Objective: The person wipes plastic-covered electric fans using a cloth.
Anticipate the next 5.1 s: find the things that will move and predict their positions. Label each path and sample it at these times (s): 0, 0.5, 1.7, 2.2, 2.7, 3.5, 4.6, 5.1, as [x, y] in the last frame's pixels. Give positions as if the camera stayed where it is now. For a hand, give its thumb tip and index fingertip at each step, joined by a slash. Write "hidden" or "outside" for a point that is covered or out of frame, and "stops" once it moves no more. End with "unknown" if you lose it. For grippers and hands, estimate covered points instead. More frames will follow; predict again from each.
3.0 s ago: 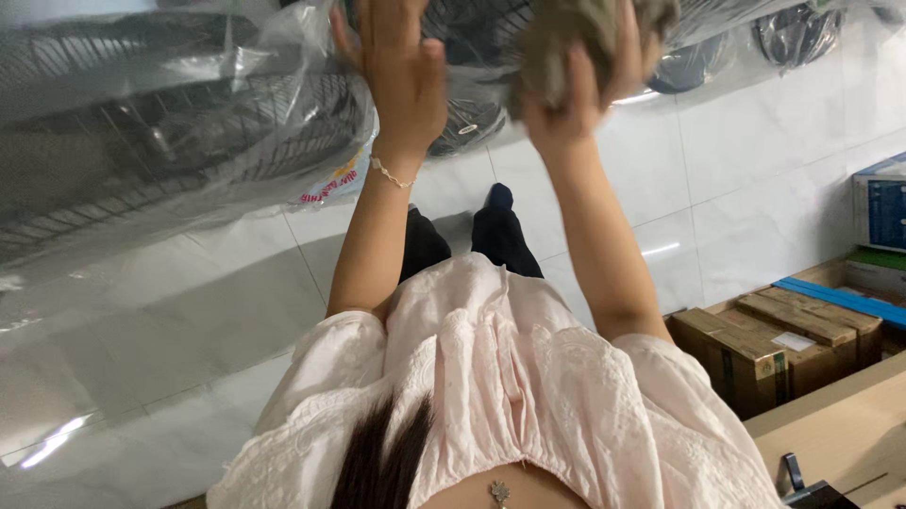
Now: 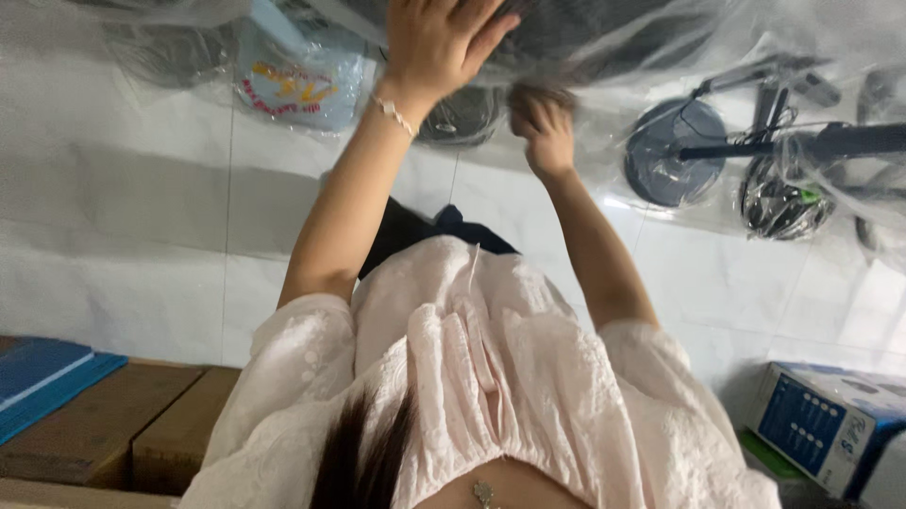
gray-brown cloth: [535, 102] [622, 68] hidden [558, 77] [504, 108] [486, 97] [523, 140] [672, 261]
left hand: [508, 29]/outside [573, 110]/[609, 48] [601, 75]/[649, 62] unknown
right hand: [526, 130]/[513, 118] [576, 82]/[607, 69] [442, 122]/[456, 109] [520, 102]/[566, 82] [514, 121]/[493, 108] [474, 119]/[464, 102] [524, 169]/[538, 132] [671, 258]/[696, 248]

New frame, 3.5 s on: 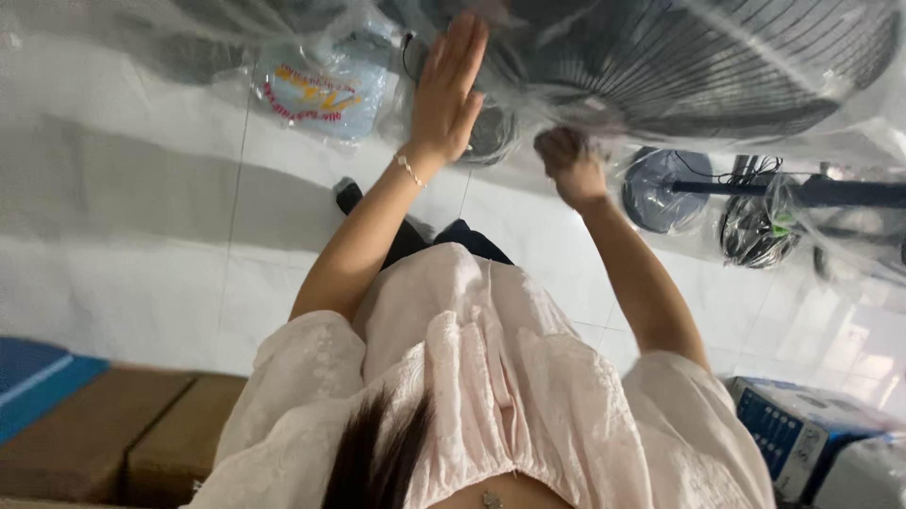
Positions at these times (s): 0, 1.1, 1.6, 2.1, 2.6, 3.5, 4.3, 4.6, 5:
gray-brown cloth: [562, 144] [599, 187] [714, 299] [825, 217] outside outside outside outside outside
left hand: [479, 96]/[475, 29] [569, 183]/[593, 140] [715, 250]/[746, 226] [850, 138]/[872, 112] outside outside outside outside outside
right hand: [548, 162]/[541, 146] [595, 212]/[615, 181] [714, 298]/[734, 289] [822, 221]/[834, 209] [883, 23]/outside outside outside outside outside

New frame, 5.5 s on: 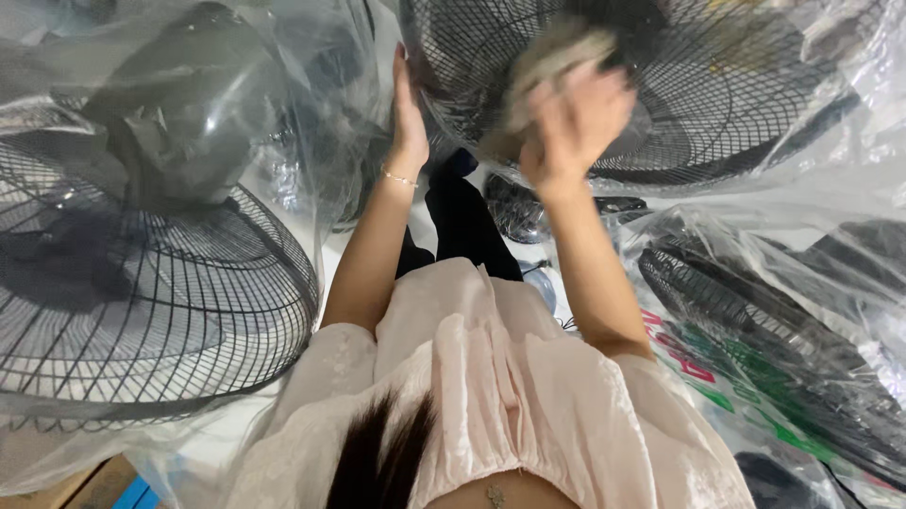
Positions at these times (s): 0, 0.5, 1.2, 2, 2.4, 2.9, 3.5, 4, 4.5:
gray-brown cloth: [549, 78] [450, 153] [462, 158] [509, 164] [636, 103] [608, 164] [551, 192] [620, 177] [655, 97]
left hand: [401, 68]/[399, 44] [401, 71]/[406, 58] [409, 81]/[381, 43] [508, 93]/[504, 49] [506, 101]/[483, 36] [550, 143]/[557, 97] [564, 123]/[586, 99] [565, 123]/[588, 101] [513, 136]/[511, 95]
right hand: [539, 115]/[543, 92] [465, 165]/[445, 152] [465, 175]/[452, 156] [515, 184]/[503, 170] [642, 106]/[665, 87] [585, 182]/[592, 169] [545, 206]/[545, 190] [597, 188]/[640, 169] [628, 99]/[685, 86]

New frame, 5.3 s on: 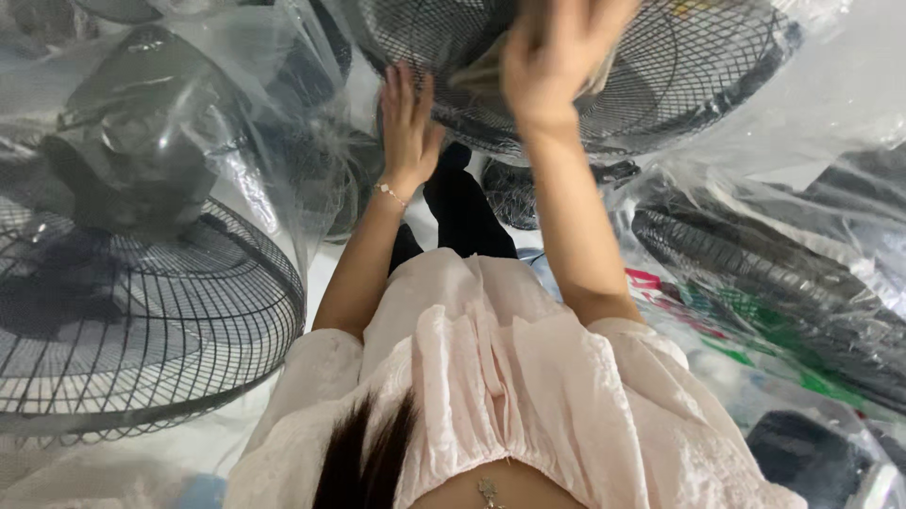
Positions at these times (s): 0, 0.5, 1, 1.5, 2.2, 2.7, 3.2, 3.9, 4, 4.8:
gray-brown cloth: [531, 57] [463, 152] [447, 116] [540, 138] [534, 179] [508, 156] [628, 98] [514, 227] [540, 242] [670, 375]
left hand: [439, 120]/[425, 74] [394, 129]/[380, 75] [374, 102]/[369, 58] [448, 106]/[393, 59] [499, 100]/[472, 59] [512, 91]/[527, 59] [504, 104]/[510, 66] [486, 160]/[481, 126] [494, 178]/[491, 144] [698, 281]/[733, 264]
right hand: [534, 21]/outside [473, 178]/[453, 161] [432, 134]/[409, 110] [532, 165]/[527, 156] [534, 195]/[535, 187] [515, 170]/[503, 155] [596, 133]/[644, 110] [518, 245]/[516, 206] [536, 262]/[544, 221] [664, 385]/[699, 390]

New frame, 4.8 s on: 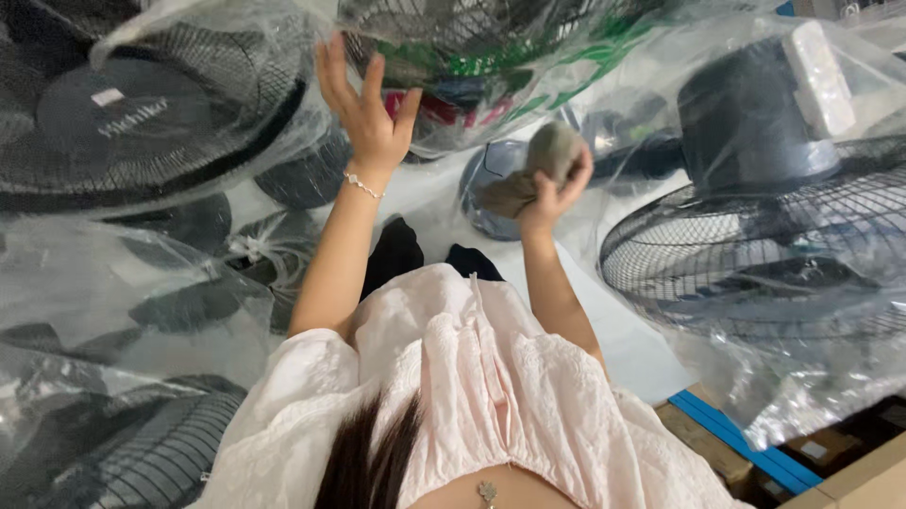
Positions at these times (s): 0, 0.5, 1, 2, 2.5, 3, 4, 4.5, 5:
gray-brown cloth: [541, 163] [455, 79] [536, 135] [513, 65] [599, 89] [532, 100] [645, 34] [556, 104] [484, 99]
left hand: [417, 86]/[374, 56] [408, 92]/[333, 34] [381, 91]/[337, 23] [460, 74]/[469, 36] [474, 84]/[512, 63] [506, 52]/[534, 17] [482, 72]/[505, 50] [474, 71]/[441, 37] [403, 66]/[377, 10]
right hand: [541, 176]/[578, 147] [448, 93]/[465, 71] [514, 145]/[551, 129] [498, 92]/[513, 66] [563, 105]/[620, 89] [528, 124]/[548, 84] [613, 53]/[668, 35] [535, 117]/[584, 102] [485, 123]/[485, 97]

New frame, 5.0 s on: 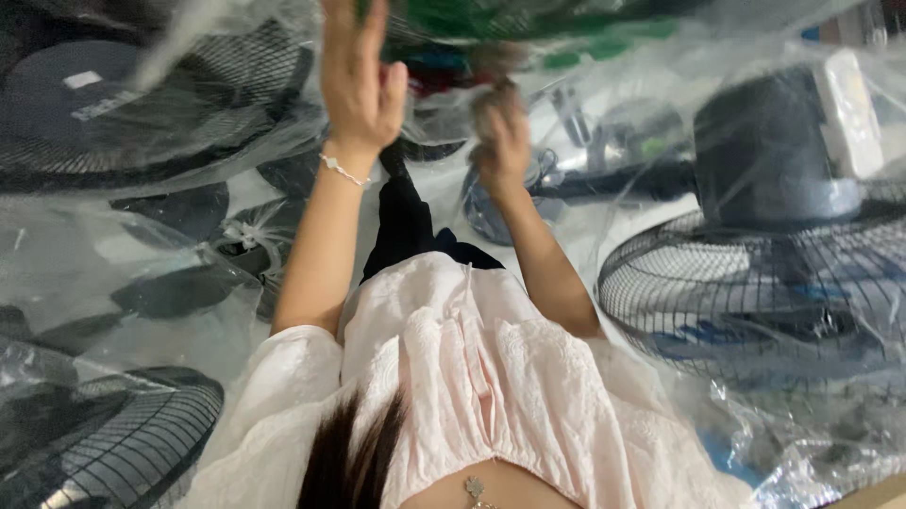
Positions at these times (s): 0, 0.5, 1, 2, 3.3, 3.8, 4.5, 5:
gray-brown cloth: [491, 106] [454, 80] [467, 71] [534, 78] [513, 58] [499, 207] [631, 404] [776, 377]
left hand: [404, 68]/[377, 5] [353, 105]/[329, 19] [331, 118]/[335, 21] [478, 72]/[515, 59] [464, 142]/[459, 42] [501, 190]/[504, 127] [584, 403]/[584, 375] [752, 437]/[768, 419]
right hand: [490, 131]/[492, 104] [416, 108]/[392, 90] [445, 98]/[447, 74] [517, 103]/[546, 73] [494, 89]/[516, 63] [511, 218]/[506, 190] [619, 404]/[656, 416] [767, 375]/[811, 382]

